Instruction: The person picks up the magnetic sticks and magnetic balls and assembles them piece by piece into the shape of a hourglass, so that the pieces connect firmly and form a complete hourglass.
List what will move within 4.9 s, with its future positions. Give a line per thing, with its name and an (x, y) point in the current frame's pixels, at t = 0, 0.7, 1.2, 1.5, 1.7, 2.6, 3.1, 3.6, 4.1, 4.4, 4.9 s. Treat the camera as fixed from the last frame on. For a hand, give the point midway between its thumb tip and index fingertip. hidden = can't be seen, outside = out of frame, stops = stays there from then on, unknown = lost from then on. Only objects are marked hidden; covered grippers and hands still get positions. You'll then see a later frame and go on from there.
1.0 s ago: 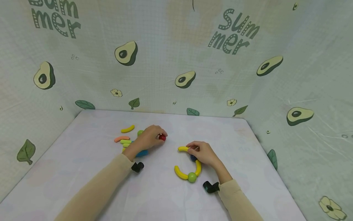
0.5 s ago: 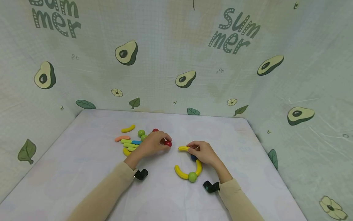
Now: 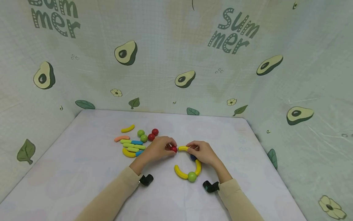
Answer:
left hand: (177, 152) (177, 153) (178, 155) (178, 155) (177, 154) (176, 155) (178, 163) (179, 167) (179, 169) (177, 170) (174, 165)

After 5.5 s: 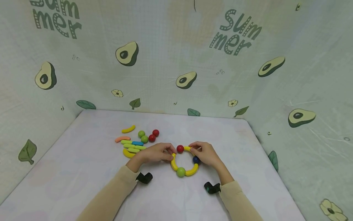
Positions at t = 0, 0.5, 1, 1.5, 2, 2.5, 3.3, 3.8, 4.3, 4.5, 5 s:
left hand: (175, 158) (175, 154) (175, 154) (175, 153) (175, 152) (175, 150) (175, 150) (156, 142) (143, 156) stops

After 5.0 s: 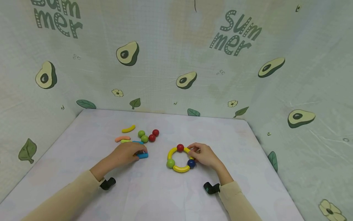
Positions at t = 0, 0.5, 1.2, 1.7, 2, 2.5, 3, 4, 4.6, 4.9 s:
short blue magnetic stick: (142, 156) (144, 155) (145, 149) (152, 141) (163, 138) (177, 139) (181, 140) stops
left hand: (142, 158) (143, 157) (145, 151) (153, 143) (164, 141) (178, 141) (181, 142) (177, 138) (157, 138) (147, 143)

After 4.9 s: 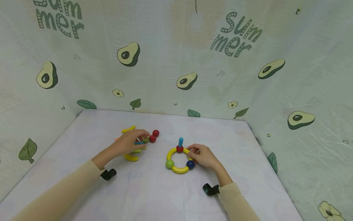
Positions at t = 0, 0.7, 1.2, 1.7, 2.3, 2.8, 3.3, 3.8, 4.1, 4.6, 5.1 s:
red magnetic ball: (180, 149) (180, 149) (180, 149) (180, 149) (180, 149) (180, 149) (180, 149) (180, 149) (181, 148) (185, 150) (187, 151)
short blue magnetic stick: (181, 142) (181, 142) (181, 142) (181, 142) (181, 142) (181, 142) (181, 142) (181, 141) (182, 141) (188, 143) (190, 145)
short light green magnetic stick: (136, 151) (135, 151) (136, 151) (142, 148) (159, 151) (170, 156) (170, 157) (168, 154) (167, 151) (167, 146) (169, 144)
left hand: (147, 143) (137, 154) (137, 153) (142, 150) (160, 153) (170, 158) (170, 158) (169, 155) (168, 152) (168, 147) (169, 145)

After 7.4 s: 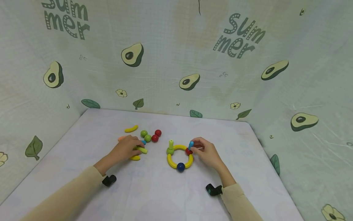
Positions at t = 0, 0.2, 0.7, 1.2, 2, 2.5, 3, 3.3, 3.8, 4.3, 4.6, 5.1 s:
short light green magnetic stick: (142, 150) (143, 149) (144, 146) (149, 143) (175, 153) (182, 159) stops
left hand: (142, 152) (142, 152) (142, 150) (148, 147) (176, 157) (184, 163) (184, 165) (184, 166) (183, 166) (183, 165) (183, 165) (170, 154)

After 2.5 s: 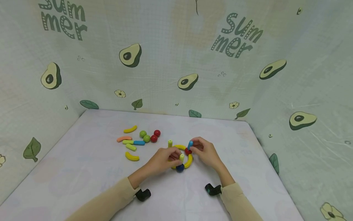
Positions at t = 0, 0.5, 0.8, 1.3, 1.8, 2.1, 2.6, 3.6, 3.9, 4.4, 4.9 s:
red magnetic ball: (154, 138) (154, 138) (154, 138) (154, 138) (154, 138) (154, 138) (154, 138) (154, 139) (154, 139) (159, 134) (166, 134)
left hand: (183, 163) (183, 165) (183, 166) (182, 166) (182, 165) (182, 165) (169, 154) (157, 142) (156, 142) (160, 137) (168, 136)

